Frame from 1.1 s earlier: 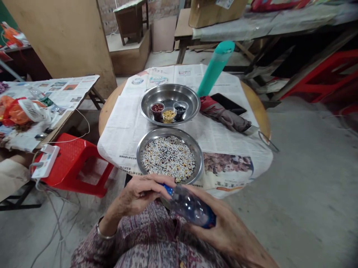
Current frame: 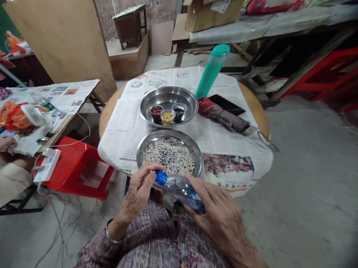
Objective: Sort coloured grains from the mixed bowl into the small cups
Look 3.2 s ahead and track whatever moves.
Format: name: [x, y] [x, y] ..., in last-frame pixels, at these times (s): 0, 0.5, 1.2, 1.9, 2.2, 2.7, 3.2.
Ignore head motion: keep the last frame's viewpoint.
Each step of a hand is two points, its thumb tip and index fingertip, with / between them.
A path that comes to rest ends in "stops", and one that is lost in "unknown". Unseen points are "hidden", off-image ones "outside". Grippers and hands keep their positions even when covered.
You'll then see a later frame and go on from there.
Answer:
clear plastic water bottle with blue cap: [181, 191] [180, 188] [186, 201] [182, 182] [180, 185] [186, 174] [200, 69]
left hand: [154, 173]/[163, 171] [159, 174]/[163, 175] [163, 176]/[169, 180] [160, 158]/[165, 163] [161, 159]/[164, 168] [176, 165]/[179, 153] [185, 64]/[183, 47]
right hand: [188, 197]/[187, 177] [188, 193]/[186, 175] [188, 225]/[175, 187] [185, 191]/[180, 166] [185, 198]/[176, 171] [188, 185]/[184, 159] [218, 145]/[231, 132]

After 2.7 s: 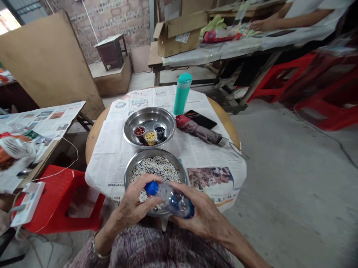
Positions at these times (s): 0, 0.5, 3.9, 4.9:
clear plastic water bottle with blue cap: [172, 199] [165, 109] [168, 98] [168, 98]
left hand: [158, 196]/[160, 183] [151, 107]/[147, 96] unknown
right hand: [174, 214]/[167, 186] [197, 166]/[205, 152] [195, 175]/[196, 170] [196, 174]/[195, 170]

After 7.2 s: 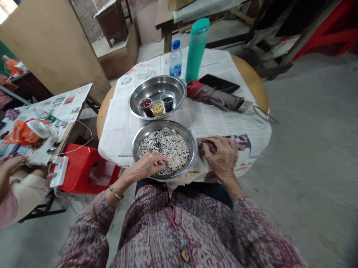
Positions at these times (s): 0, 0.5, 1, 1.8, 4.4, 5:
left hand: [164, 164]/[168, 162] [161, 150]/[165, 148] [180, 156]/[185, 153] [172, 166]/[174, 156] [178, 156]/[182, 158] [137, 142]/[140, 140]
right hand: [205, 144]/[204, 140] [205, 144]/[204, 140] [205, 144]/[205, 141] [205, 144]/[206, 141] [206, 144]/[205, 141] [183, 156]/[181, 152]

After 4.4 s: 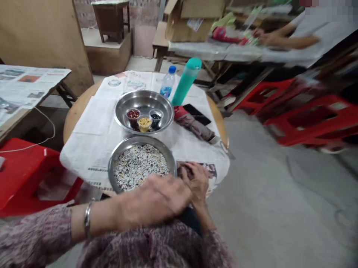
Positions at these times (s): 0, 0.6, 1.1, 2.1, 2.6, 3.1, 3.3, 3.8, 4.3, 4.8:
left hand: [163, 184]/[166, 184] [116, 155]/[120, 153] stops
right hand: [184, 168]/[183, 164] [165, 180]/[163, 176] [138, 162]/[135, 162] [152, 162]/[147, 161] [124, 183]/[120, 184] [136, 181]/[132, 174] [140, 179]/[136, 172] [140, 168]/[139, 170] [136, 124]/[133, 125] [134, 117]/[132, 118]

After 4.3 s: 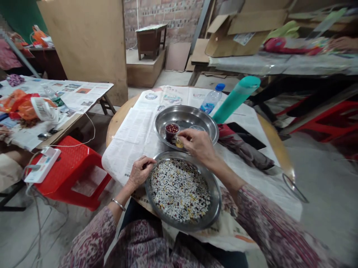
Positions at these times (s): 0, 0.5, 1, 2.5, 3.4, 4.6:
left hand: [152, 164]/[156, 165] [152, 164]/[157, 165] [152, 165]/[157, 165] [153, 162]/[157, 162] [179, 182]/[184, 180] [181, 180]/[186, 175]
right hand: [180, 137]/[175, 137] [174, 128]/[171, 129] [174, 129]/[172, 129] [177, 189]/[172, 190] [189, 182]/[182, 181] [204, 203]/[195, 198]

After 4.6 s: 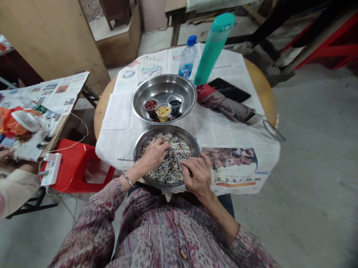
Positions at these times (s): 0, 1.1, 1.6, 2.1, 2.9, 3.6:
left hand: [166, 153]/[170, 147] [165, 175]/[168, 164] [159, 157]/[165, 158] [159, 161]/[165, 165] [160, 109]/[161, 111] [161, 108]/[165, 109]
right hand: [185, 167]/[178, 165] [187, 164]/[182, 156] [184, 166]/[180, 164] stops

